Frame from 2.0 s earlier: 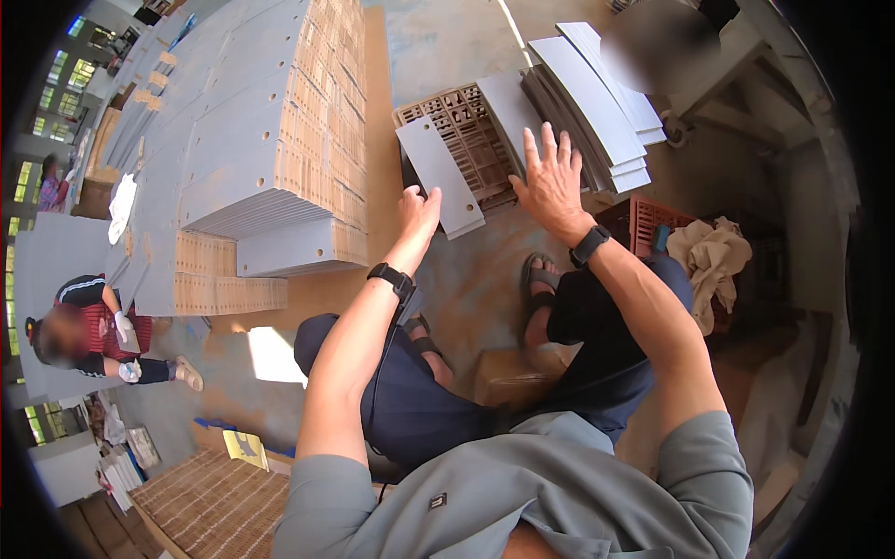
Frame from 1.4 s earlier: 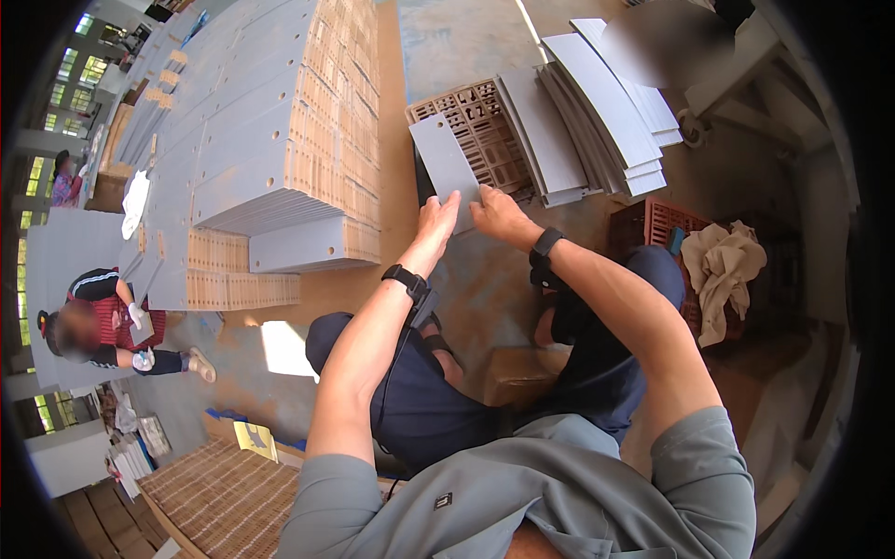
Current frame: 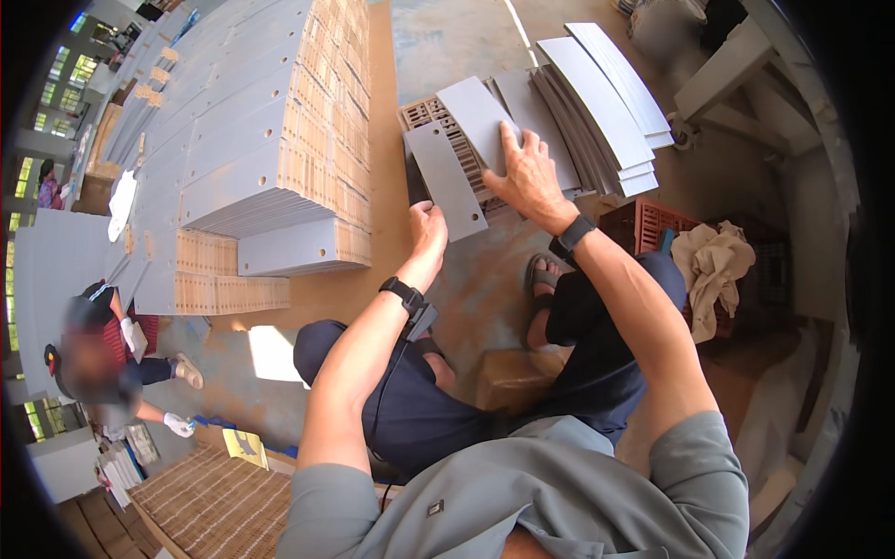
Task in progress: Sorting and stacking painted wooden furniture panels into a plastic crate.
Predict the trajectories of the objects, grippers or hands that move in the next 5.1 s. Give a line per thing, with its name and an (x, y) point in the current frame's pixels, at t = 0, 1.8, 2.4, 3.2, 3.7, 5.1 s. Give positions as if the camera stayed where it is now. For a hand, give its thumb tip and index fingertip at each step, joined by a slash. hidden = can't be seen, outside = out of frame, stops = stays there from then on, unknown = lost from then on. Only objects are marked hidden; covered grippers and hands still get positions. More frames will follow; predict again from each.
grey painted panel: (480, 126) (547, 130) hidden hidden hidden hidden
grey painted panel: (445, 179) (455, 129) (535, 130) stops
bundle of grey drilled panels: (288, 246) (288, 246) (288, 246) (288, 251) (283, 257) (434, 142)
left hand: (436, 206)/(428, 204) (477, 227)/(485, 231) (497, 239)/(501, 243) (294, 245)/(317, 263) (297, 245)/(323, 256) (446, 173)/(409, 125)
right hand: (495, 175)/(516, 126) (481, 186)/(480, 140) (476, 211)/(466, 188) (339, 211)/(348, 222) (340, 213)/(349, 227) (452, 175)/(442, 113)

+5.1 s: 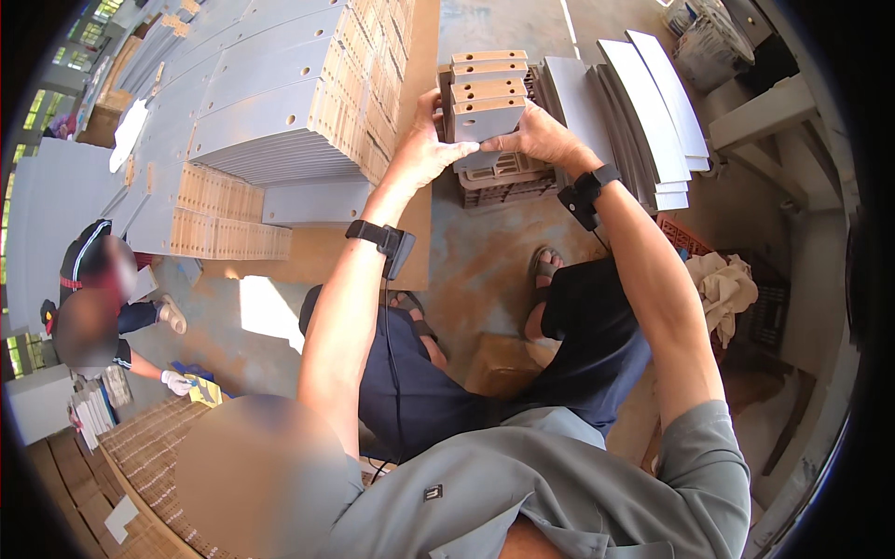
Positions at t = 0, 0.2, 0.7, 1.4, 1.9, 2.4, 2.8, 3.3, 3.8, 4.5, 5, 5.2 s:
bundle of grey drilled panels: (487, 112) (497, 84) (492, 100) (482, 78) (492, 64) (490, 72) (484, 89) (484, 86) (472, 118) (474, 166) (471, 171) (476, 178)
left hand: (482, 147)/(451, 91) (487, 130)/(450, 67) (487, 138)/(458, 84) (446, 75)/(490, 79) (471, 74)/(517, 80) (460, 98)/(410, 70) (474, 120)/(446, 63) (470, 120)/(446, 76) (477, 126)/(458, 100) (471, 166)/(455, 170) (458, 168)/(460, 171) (440, 168)/(459, 171)
right hand: (488, 150)/(487, 86) (497, 134)/(496, 73) (499, 138)/(495, 97) (604, 81)/(575, 68) (511, 62)/(545, 56) (489, 93)/(527, 45) (479, 120)/(506, 63) (481, 118)/(500, 71) (477, 94)/(478, 95) (465, 239)/(497, 180) (465, 247)/(489, 183) (474, 231)/(495, 174)

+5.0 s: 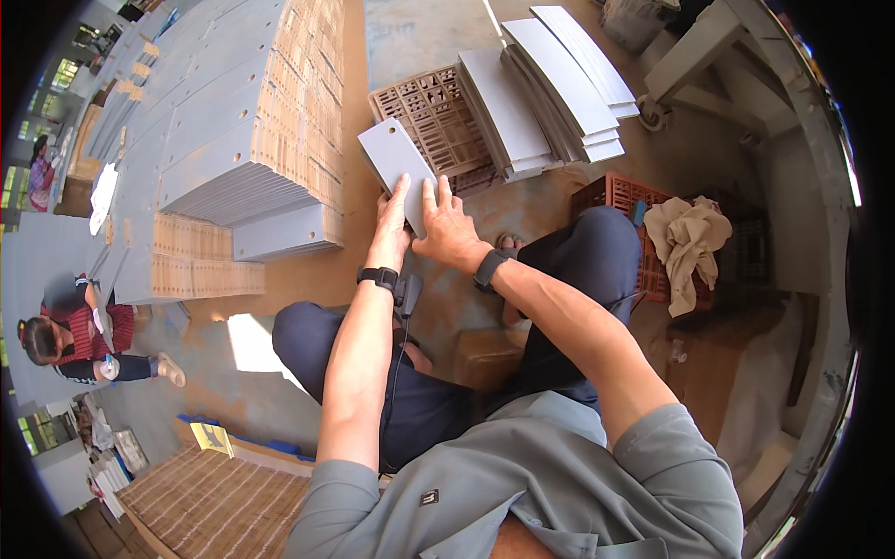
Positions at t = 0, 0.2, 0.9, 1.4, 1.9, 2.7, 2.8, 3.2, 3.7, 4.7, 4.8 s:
bundle of grey drilled panels: (400, 170) (407, 174) (395, 203) (388, 187) (420, 190) (394, 215) (392, 215) (400, 214) (415, 211) (373, 215) (378, 217)
grey painted panel: hidden hidden (453, 162) (478, 129) (516, 113) (516, 113) (516, 113) (516, 113) hidden hidden hidden
grey painted panel: hidden hidden hidden hidden hidden (448, 147) (443, 150) (449, 168) (515, 113) (528, 118) (528, 118)
left hand: (400, 175)/(407, 180) (384, 178)/(405, 179) (391, 194)/(387, 201) (382, 184)/(386, 188) (405, 190)/(417, 188) (379, 208)/(394, 208) (378, 208)/(392, 209) (381, 209)/(395, 209) (392, 209)/(406, 203) (362, 215)/(376, 206) (364, 216)/(376, 206)
right hand: (420, 247)/(431, 183) (423, 229)/(435, 173) (467, 190)/(467, 192) (512, 155)/(508, 160) (485, 199)/(462, 208) (457, 197)/(461, 187) (452, 204)/(470, 172) (461, 221)/(475, 182) (501, 168)/(539, 129) (445, 203)/(464, 169) (451, 204)/(468, 165)

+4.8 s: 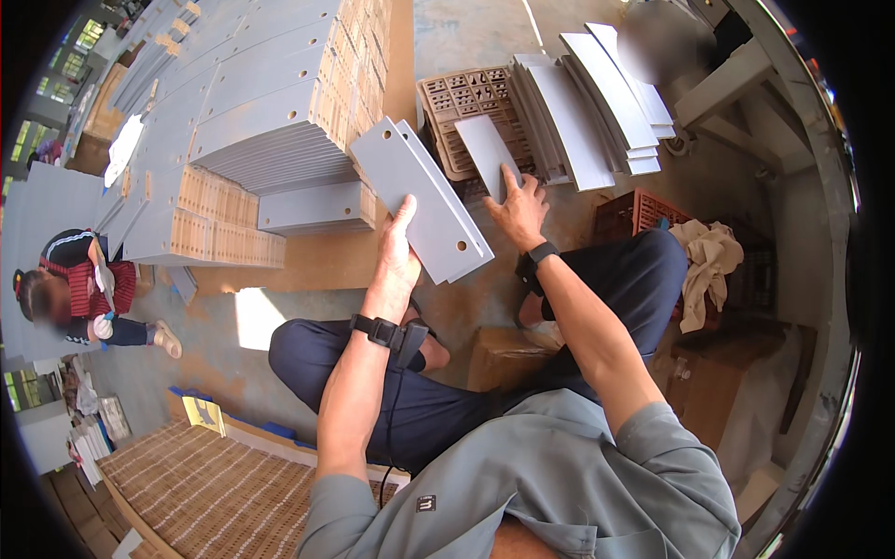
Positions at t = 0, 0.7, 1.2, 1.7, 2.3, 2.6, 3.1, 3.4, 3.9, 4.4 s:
bundle of grey drilled panels: (420, 201) (450, 188) (445, 199) (437, 209) (446, 198) (461, 197) (452, 198) (430, 209) (420, 212) (423, 199)
grey painted panel: (488, 158) (560, 116) (585, 119) (585, 119) (585, 119) hidden hidden hidden hidden hidden
grey painted panel: hidden hidden hidden (478, 157) (522, 107) (581, 125) stops
grey painted panel: hidden hidden hidden hidden hidden hidden hidden (456, 157) (475, 163) (483, 131)
left hand: (408, 197)/(417, 191) (429, 186)/(433, 174) (426, 196)/(429, 180) (425, 205)/(425, 196) (430, 197)/(426, 181) (443, 198)/(439, 177) (470, 201)/(437, 187) (432, 196)/(428, 191) (413, 196)/(419, 198) (419, 184)/(420, 185)
right hand: (487, 199)/(508, 164) (554, 150)/(584, 115) (495, 201)/(464, 215) (480, 202)/(502, 164) (528, 173)/(559, 128) (514, 191)/(502, 183) (473, 221)/(458, 213) (459, 215)/(479, 179) (482, 216)/(497, 177) (499, 193)/(520, 147)

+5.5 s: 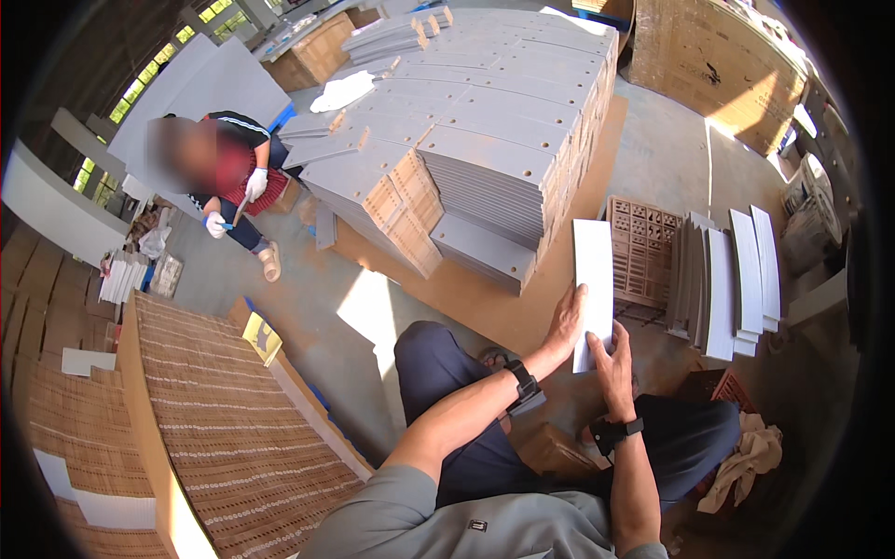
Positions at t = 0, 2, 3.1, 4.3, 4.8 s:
bundle of grey drilled panels: (482, 247) (482, 247) (482, 247) (476, 251) (480, 291)
left hand: (580, 288)/(585, 286) (579, 315)/(575, 302) (489, 354)/(498, 355) (481, 248)/(484, 271) (485, 295)/(490, 306)
right hand: (591, 339)/(612, 321) (690, 272)/(697, 252) (550, 268)/(549, 253) (520, 267)/(517, 278) (512, 309)/(518, 309)

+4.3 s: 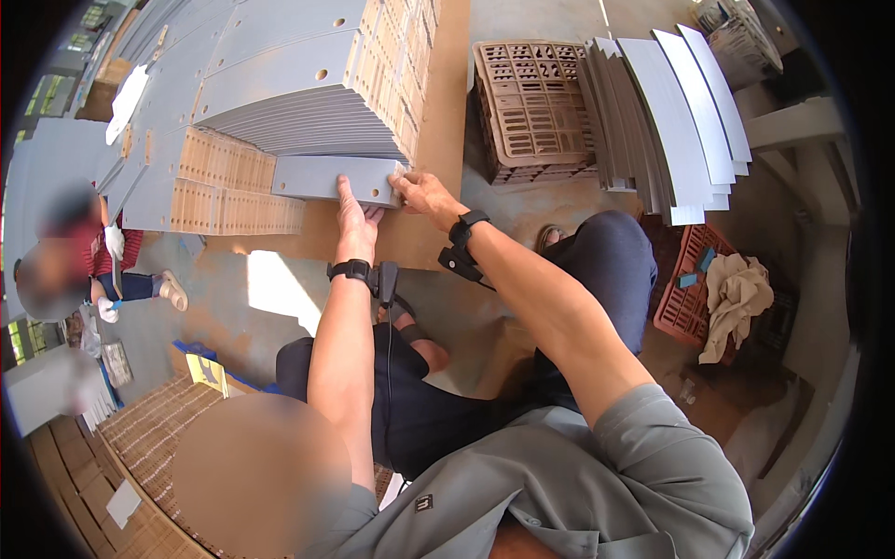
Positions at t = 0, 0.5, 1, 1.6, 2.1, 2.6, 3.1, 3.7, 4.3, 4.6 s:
bundle of grey drilled panels: (336, 179) (357, 228) (443, 162) (497, 73) (521, 74) (525, 83) (532, 71) (547, 39) (533, 60) (524, 83)
left hand: (337, 177)/(358, 192) (361, 236)/(378, 234) (477, 228)/(430, 176) (515, 126)/(507, 88) (534, 127)/(507, 67) (532, 136)/(490, 63) (472, 41)/(523, 45) (497, 45)/(557, 47) (544, 115)/(510, 42) (537, 128)/(526, 73)
right hand: (390, 177)/(395, 187) (396, 242)/(410, 224) (474, 224)/(460, 142) (515, 132)/(524, 62) (522, 132)/(529, 62) (522, 143)/(522, 72) (643, 91)/(621, 66) (574, 53)/(595, 53) (527, 89)/(568, 28) (515, 111)/(547, 44)

